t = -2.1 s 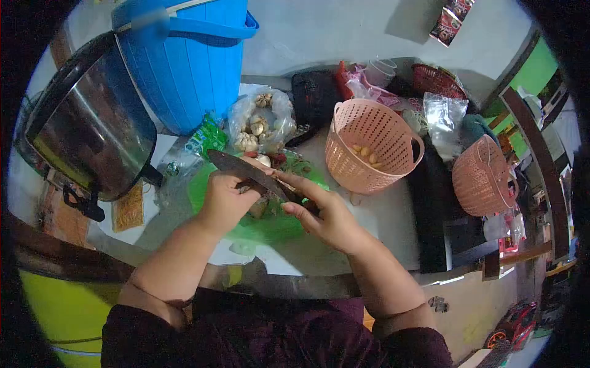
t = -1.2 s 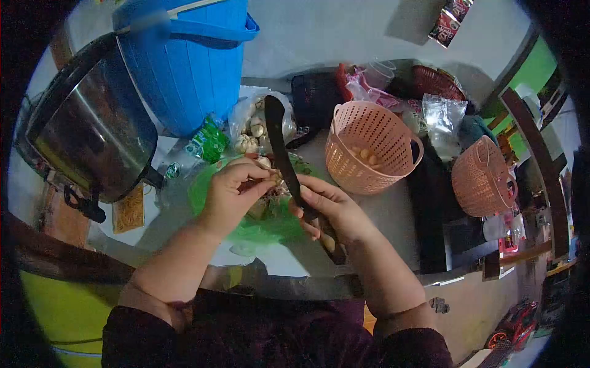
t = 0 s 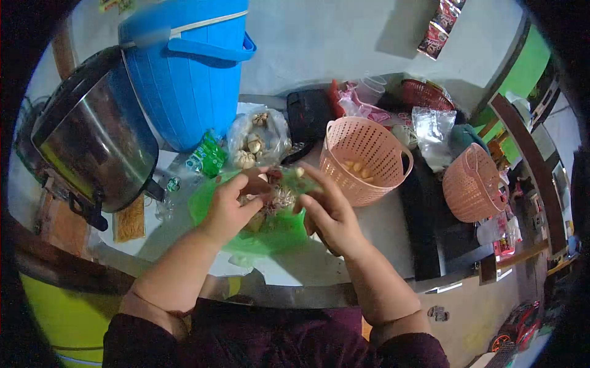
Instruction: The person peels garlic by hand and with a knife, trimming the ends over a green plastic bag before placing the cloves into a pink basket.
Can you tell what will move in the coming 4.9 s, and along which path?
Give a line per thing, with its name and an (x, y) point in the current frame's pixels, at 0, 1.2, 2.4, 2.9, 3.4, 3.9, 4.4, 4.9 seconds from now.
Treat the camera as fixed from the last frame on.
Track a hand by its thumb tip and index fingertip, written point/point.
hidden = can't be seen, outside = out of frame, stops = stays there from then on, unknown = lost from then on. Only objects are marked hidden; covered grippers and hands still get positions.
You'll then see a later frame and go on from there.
large dark knife with wooden handle: hidden (305, 191) (294, 185) stops
garlic bulb: (263, 178) (253, 182) (279, 196) (275, 188) (284, 204) (285, 213) (281, 210) (247, 186)
curved garlic clove: hidden hidden hidden hidden hidden hidden (294, 197) (304, 180)
left hand: (264, 198)/(267, 171) (254, 194)/(256, 171) (269, 188)/(278, 179) (277, 206)/(275, 168) (273, 225)/(282, 188) (276, 237)/(286, 194) (278, 223)/(284, 185) (247, 198)/(256, 170)
right hand: (302, 200)/(303, 169) (301, 197)/(310, 171) (292, 208)/(289, 188) (295, 207)/(293, 188) (291, 222)/(289, 183) (290, 227)/(289, 202) (301, 205)/(289, 198) (310, 188)/(299, 182)

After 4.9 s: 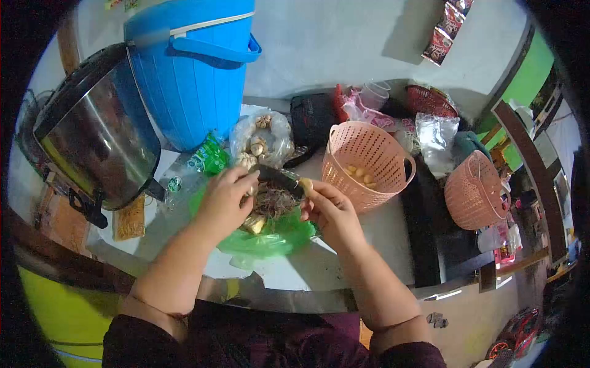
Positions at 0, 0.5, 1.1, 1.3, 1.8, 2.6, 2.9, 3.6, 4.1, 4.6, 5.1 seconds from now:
large dark knife with wooden handle: (296, 189) (296, 189) (300, 194) (301, 194) (307, 188) (268, 195) (267, 198) (295, 192) (294, 196) (275, 196) (270, 198)
curved garlic clove: (306, 184) (281, 205) (260, 178) (259, 177) (257, 177) hidden hidden (268, 190) (252, 170) (268, 188) hidden
left hand: (248, 200)/(258, 173) (281, 211)/(287, 193) (261, 188)/(263, 168) (260, 189)/(260, 166) (261, 188)/(258, 174) (262, 212)/(267, 194) (265, 206)/(269, 192) (270, 198)/(271, 186) (253, 176)/(260, 171) (264, 198)/(263, 187) (264, 204)/(263, 193)
right hand: (312, 192)/(301, 186) (289, 215)/(275, 213) (305, 217)/(312, 194) (304, 217)/(318, 198) (307, 203)/(313, 190) (283, 227)/(281, 192) (283, 227)/(279, 192) (306, 204)/(292, 189) (303, 205)/(292, 194) (289, 225)/(286, 190) (286, 228)/(279, 195)

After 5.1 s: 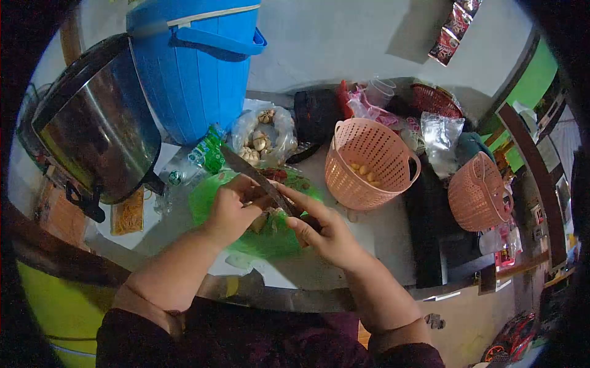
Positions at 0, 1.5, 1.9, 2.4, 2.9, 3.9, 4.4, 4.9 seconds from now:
large dark knife with wooden handle: (274, 193) (296, 190) (273, 196) (268, 195) (298, 190) (272, 197) (287, 189) (297, 189)
curved garlic clove: hidden (267, 180) (270, 186) (271, 188) (273, 190) (275, 191) (276, 192) (259, 174)
left hand: (267, 200)/(266, 189) (267, 188)/(267, 178) (266, 199)/(267, 183) (266, 204)/(268, 189) (275, 197)/(274, 189) (265, 205)/(267, 186) (272, 201)/(273, 189) (261, 182)/(260, 171)
right hand: (288, 225)/(282, 191) (302, 207)/(297, 182) (289, 225)/(281, 187) (289, 226)/(283, 190) (304, 207)/(296, 183) (290, 226)/(282, 188) (297, 214)/(288, 186) (304, 207)/(297, 181)

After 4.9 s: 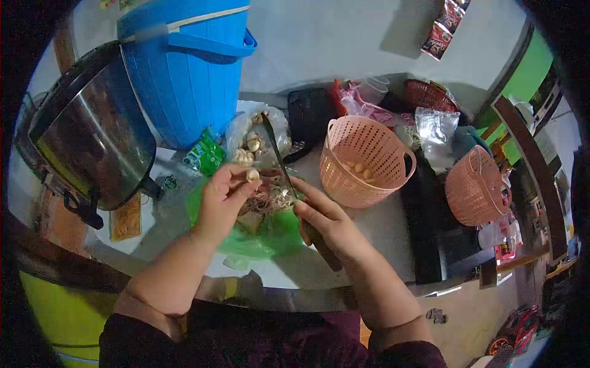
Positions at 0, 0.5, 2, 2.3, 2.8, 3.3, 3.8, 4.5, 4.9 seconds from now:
large dark knife with wooden handle: (290, 190) (262, 199) (286, 188) (271, 198) (282, 193) (267, 200) (287, 187) (288, 187) (271, 194)
curved garlic clove: (253, 176) (261, 188) (259, 188) (262, 196) (264, 198) (266, 193) (264, 196) (258, 180) (266, 185)
left hand: (254, 184)/(253, 173) (259, 198)/(253, 192) (262, 197)/(255, 184) (256, 204)/(257, 190) (259, 203)/(260, 189) (259, 203)/(261, 190) (260, 203)/(263, 187) (262, 192)/(269, 172) (263, 200)/(273, 173)
right hand: (298, 207)/(291, 181) (283, 230)/(273, 191) (293, 212)/(287, 180) (285, 226)/(276, 188) (289, 217)/(283, 183) (284, 228)/(275, 188) (292, 212)/(288, 179) (295, 210)/(289, 182) (285, 222)/(279, 186)

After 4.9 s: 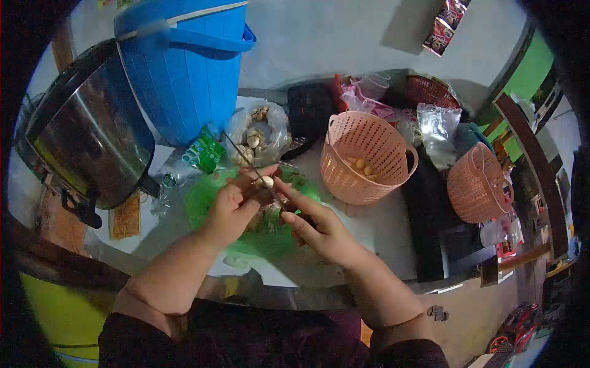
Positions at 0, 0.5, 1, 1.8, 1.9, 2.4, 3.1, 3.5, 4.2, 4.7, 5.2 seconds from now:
large dark knife with wooden handle: (271, 191) (262, 194) (276, 192) (279, 192) (276, 193) (268, 191) (264, 193) (279, 191) (267, 192) (262, 191) (285, 190)
right hand: (286, 219)/(280, 183) (282, 224)/(277, 187) (288, 219)/(279, 188) (289, 217)/(279, 186) (287, 220)/(278, 184) (283, 219)/(280, 179) (283, 227)/(275, 189) (288, 219)/(278, 184) (282, 227)/(275, 191) (279, 227)/(274, 188) (298, 210)/(276, 191)

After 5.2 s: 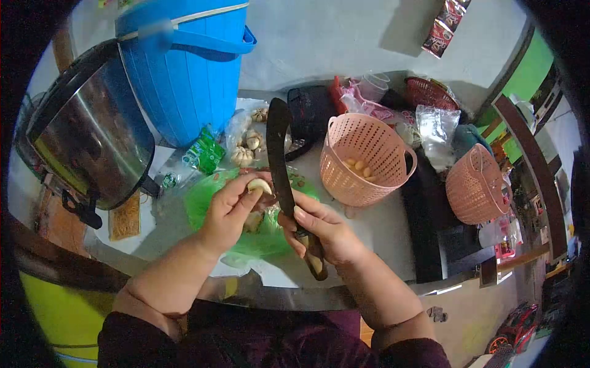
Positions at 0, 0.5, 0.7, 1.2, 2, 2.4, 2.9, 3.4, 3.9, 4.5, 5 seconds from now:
large dark knife with wooden handle: (285, 191) (283, 190) (293, 184) (288, 189) (267, 192) (267, 191) (289, 188) (261, 203) (261, 201) (262, 197) (266, 195)
curved garlic clove: (259, 185) (249, 173) (246, 167) (254, 176) hidden hidden hidden hidden hidden hidden hidden
left hand: (257, 190)/(269, 181) (244, 176)/(261, 172) (244, 169)/(255, 162) (251, 178)/(257, 167) (258, 197)/(270, 178) (262, 200)/(273, 180) (260, 205)/(268, 188) (262, 203)/(269, 185) (259, 203)/(271, 183) (260, 204)/(269, 189) (262, 206)/(270, 193)
right hand: (297, 211)/(276, 192) (296, 211)/(276, 190) (301, 203)/(282, 187) (297, 204)/(286, 193) (285, 226)/(280, 185) (285, 224)/(279, 186) (296, 209)/(286, 179) (283, 233)/(273, 191) (283, 233)/(274, 191) (285, 231)/(274, 191) (287, 226)/(278, 188)

